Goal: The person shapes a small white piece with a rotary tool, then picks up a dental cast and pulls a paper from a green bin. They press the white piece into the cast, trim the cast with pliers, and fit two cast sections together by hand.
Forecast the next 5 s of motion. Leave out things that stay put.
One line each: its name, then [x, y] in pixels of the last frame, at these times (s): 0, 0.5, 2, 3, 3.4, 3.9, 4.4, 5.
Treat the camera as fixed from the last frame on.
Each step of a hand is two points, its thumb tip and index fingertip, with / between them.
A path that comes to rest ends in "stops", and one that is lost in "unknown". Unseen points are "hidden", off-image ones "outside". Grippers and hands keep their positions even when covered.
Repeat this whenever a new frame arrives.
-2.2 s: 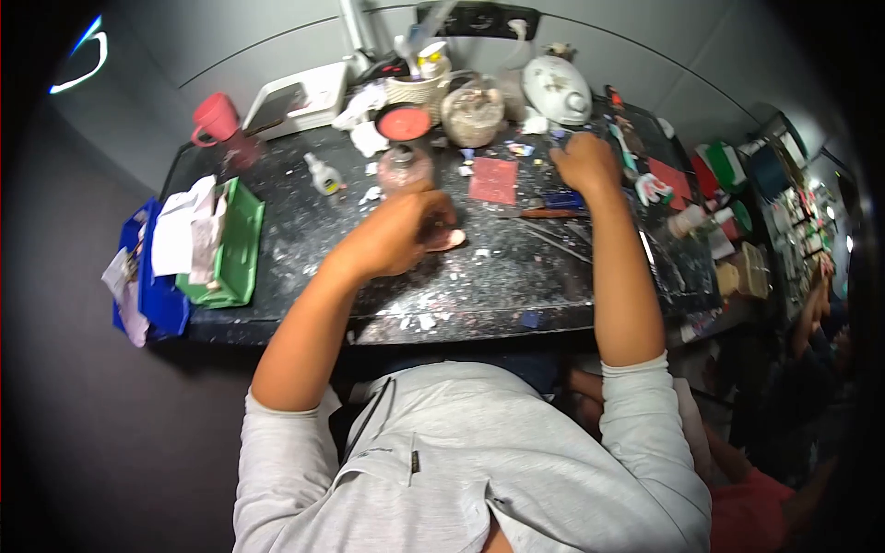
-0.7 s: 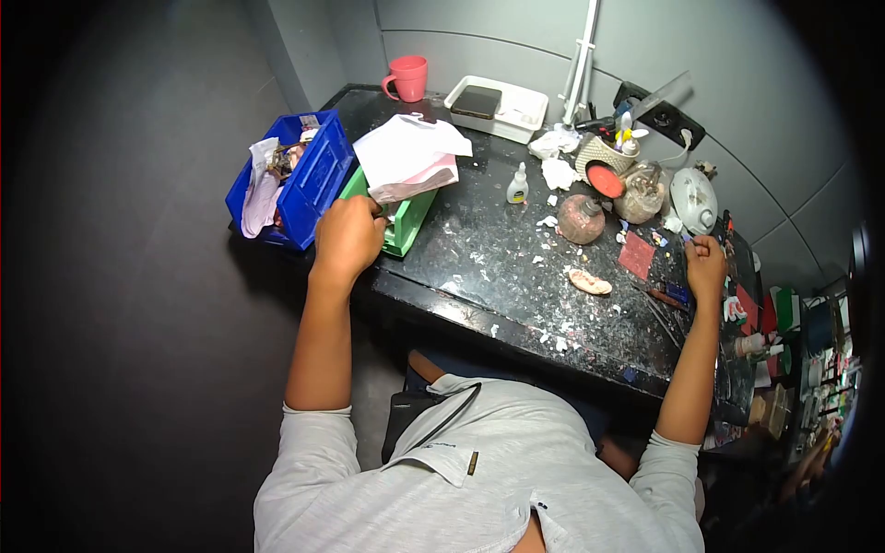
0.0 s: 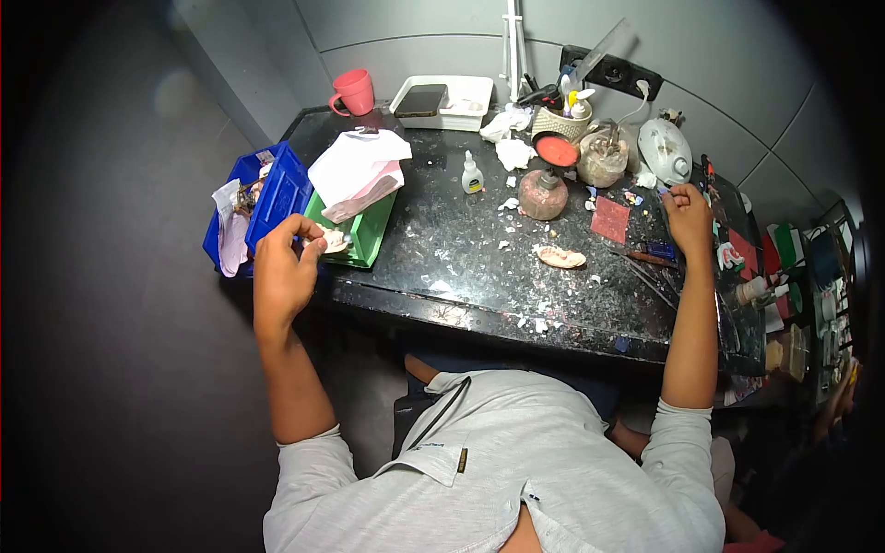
horseshoe-shaped dental cast: [332, 241] [391, 283] [442, 267] stops
large upper dental cast: hidden hidden [320, 212] [369, 195] [373, 198] [331, 175] [374, 146] [559, 150]
folded white paper: [358, 171] [358, 171] [276, 163] [273, 177] [275, 176] [265, 176] [307, 160] [335, 174]
left hand: [320, 243]/[314, 238] [365, 291]/[353, 282] [258, 184]/[261, 190] [258, 208]/[257, 214] [260, 208]/[259, 213] [254, 214]/[255, 222] [297, 216]/[285, 212] [369, 227]/[357, 211]
right hand: [664, 195]/[672, 193] [662, 193]/[670, 193] [375, 214]/[375, 195] [367, 186]/[370, 176] [368, 178]/[362, 173] [345, 170]/[339, 158] [384, 126]/[395, 122] [578, 123]/[574, 123]

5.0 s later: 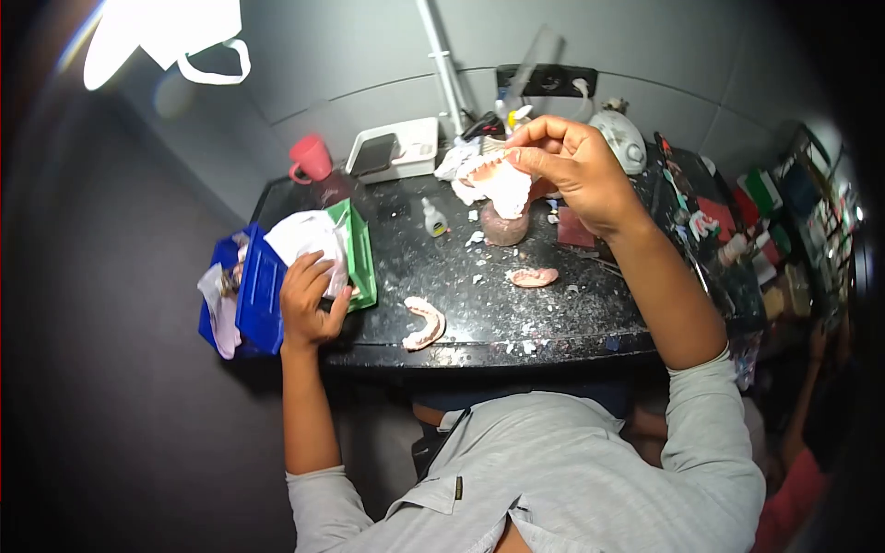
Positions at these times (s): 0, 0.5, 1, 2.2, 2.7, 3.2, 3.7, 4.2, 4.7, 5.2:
small pinkish lower dental cast: [532, 278] [532, 278] [532, 278] [547, 240] [534, 222] [532, 221] [531, 217] [537, 215] [532, 214] [524, 207]
large upper dental cast: [499, 182] [612, 181] [635, 157] [599, 191] [597, 193] [577, 205] [553, 223] [565, 209] [593, 170] [578, 204]
left hand: [347, 291]/[333, 278] [478, 276]/[468, 253] [476, 258]/[469, 251] [535, 225]/[535, 217] [523, 214]/[521, 199] [519, 214]/[519, 195] [534, 228]/[529, 205] [529, 222]/[530, 200] [514, 212]/[514, 192] [512, 217]/[508, 195]
right hand: [511, 151]/[509, 152] [630, 163]/[600, 165] [659, 154]/[619, 152] [626, 157]/[574, 168] [628, 170]/[579, 164] [583, 225]/[571, 182] [563, 249]/[549, 196] [573, 235]/[564, 184] [617, 178]/[589, 153] [598, 187]/[573, 172]

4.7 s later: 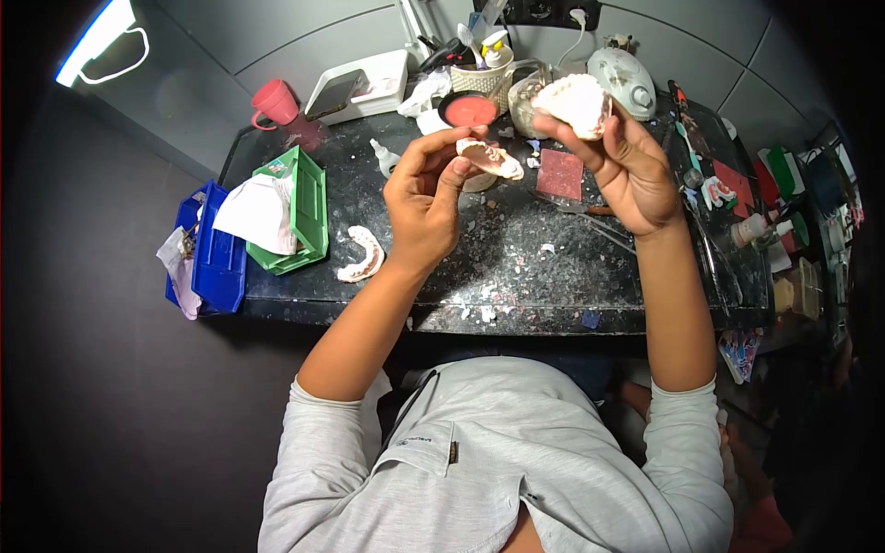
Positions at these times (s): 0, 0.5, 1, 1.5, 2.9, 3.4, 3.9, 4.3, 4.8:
small pinkish lower dental cast: [489, 158] [480, 150] [495, 150] [505, 163] [502, 173] [501, 171] [501, 171] [501, 172] [471, 146]
large upper dental cast: [574, 105] [550, 149] [523, 163] [528, 161] [522, 169] [523, 166] [527, 164] [523, 164] [546, 159]
left hand: [465, 156]/[466, 130] [464, 162]/[456, 135] [489, 184]/[500, 174] [514, 201]/[488, 138] [515, 209]/[495, 161] [517, 213]/[490, 161] [516, 212]/[484, 152] [516, 211]/[491, 155] [472, 179]/[452, 121]
right hand: [606, 119]/[572, 85] [578, 128]/[548, 107] [534, 180]/[513, 136] [538, 192]/[520, 125] [533, 207]/[517, 137] [539, 199]/[521, 132] [545, 187]/[522, 127] [537, 194]/[518, 131] [578, 162]/[534, 120]

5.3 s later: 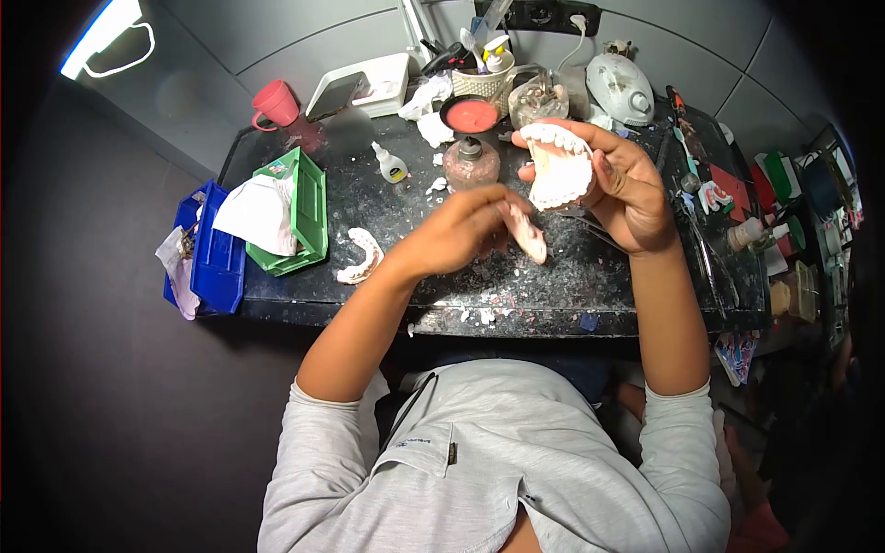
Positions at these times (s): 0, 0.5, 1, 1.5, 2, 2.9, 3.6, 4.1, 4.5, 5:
small pinkish lower dental cast: [524, 232] [524, 260] stops
large upper dental cast: [557, 165] [530, 161] [481, 173] [479, 180] [483, 197] [485, 202] [480, 201] [478, 199] [475, 201] [447, 178]
steel cutting pliers: hidden hidden hidden hidden hidden hidden [695, 242] [713, 267] [716, 264] [717, 241]
wooden-handled wax knife: hidden hidden [589, 213] [598, 196] stops
left hand: [506, 210]/[526, 218] [487, 176]/[529, 161] [475, 157]/[488, 162] [491, 171]/[496, 161] [501, 184]/[505, 173] [484, 180]/[513, 179] [485, 182]/[506, 180] [439, 147]/[505, 173] [434, 144]/[502, 175] [423, 143]/[470, 159]
right hand: [600, 147]/[543, 122] [555, 178]/[528, 120] [606, 208]/[601, 194] [655, 218]/[654, 208] [673, 269]/[678, 266] [686, 266]/[677, 259] [695, 267]/[702, 241] [720, 314]/[727, 271] [722, 305]/[725, 283] [712, 284]/[712, 261]

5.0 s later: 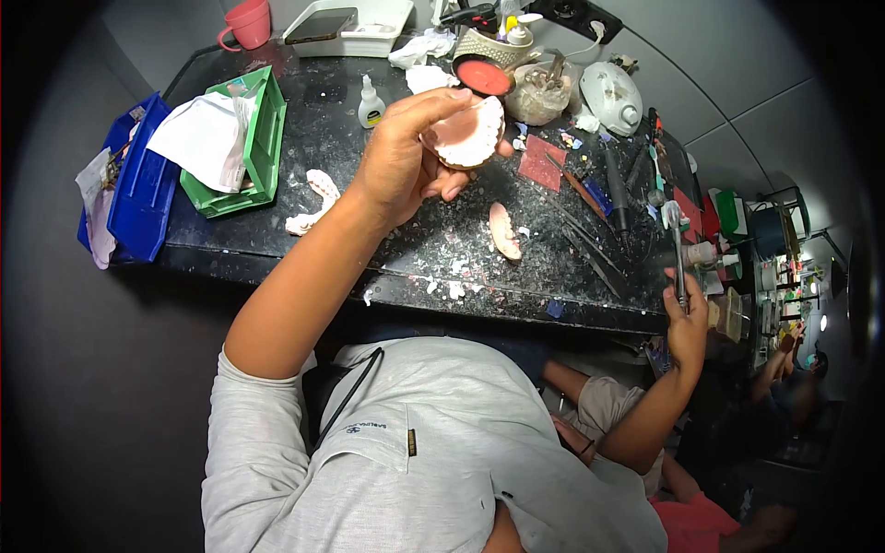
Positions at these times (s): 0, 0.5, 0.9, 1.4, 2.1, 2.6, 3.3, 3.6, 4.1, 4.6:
large upper dental cast: [465, 131] [492, 181] [490, 192] [489, 196] [486, 209] [482, 208] [485, 200] [485, 201] [477, 194] [481, 202]
steel cutting pliers: [678, 256] [614, 249] [574, 239] [574, 240] [560, 258] [565, 261] [559, 258] [558, 258] [565, 261] [559, 255]
left hand: [453, 86]/[493, 119] [526, 183]/[520, 181] [510, 197]/[525, 196] [509, 203]/[522, 201] [498, 228]/[503, 223] [493, 224]/[502, 222] [491, 214]/[502, 210] [493, 214]/[500, 212] [489, 201]/[493, 202] [492, 212]/[495, 213]
right hand: [666, 292]/[669, 272] [618, 288]/[623, 233] [587, 281]/[584, 218] [595, 278]/[582, 220] [590, 292]/[570, 243] [573, 295]/[576, 235] [559, 294]/[566, 234] [558, 295]/[564, 236] [557, 284]/[567, 228] [567, 292]/[573, 232]

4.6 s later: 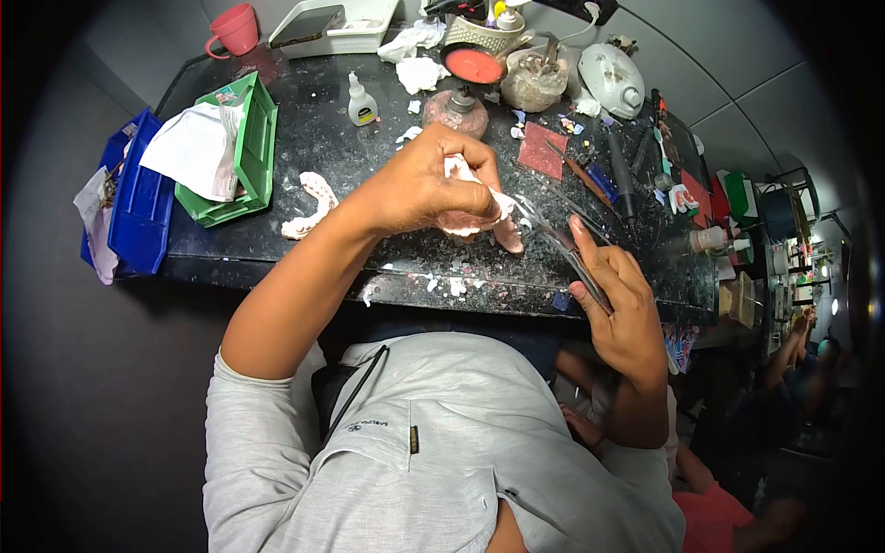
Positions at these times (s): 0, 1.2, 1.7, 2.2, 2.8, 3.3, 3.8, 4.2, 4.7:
large upper dental cast: [474, 196] [486, 217] [474, 185] [467, 197] [455, 204] [452, 204] [445, 200] [446, 198] [462, 209]
steel cutting pliers: [561, 247] [546, 248] [647, 209] [562, 248] [545, 254] [538, 246] [542, 250] [542, 246] [587, 222]
left hand: [486, 206]/[491, 207] [490, 240]/[477, 219] [497, 207]/[487, 198] [479, 202]/[494, 207] [466, 201]/[486, 211] [458, 119]/[479, 210] [440, 92]/[477, 207] [462, 94]/[478, 209] [498, 129]/[486, 213]
right hand: [571, 286]/[574, 223] [604, 290]/[581, 225] [623, 271]/[608, 221] [565, 285]/[563, 219] [542, 276]/[541, 220] [532, 262]/[549, 210] [537, 276]/[545, 216] [547, 274]/[544, 213] [573, 262]/[574, 228]

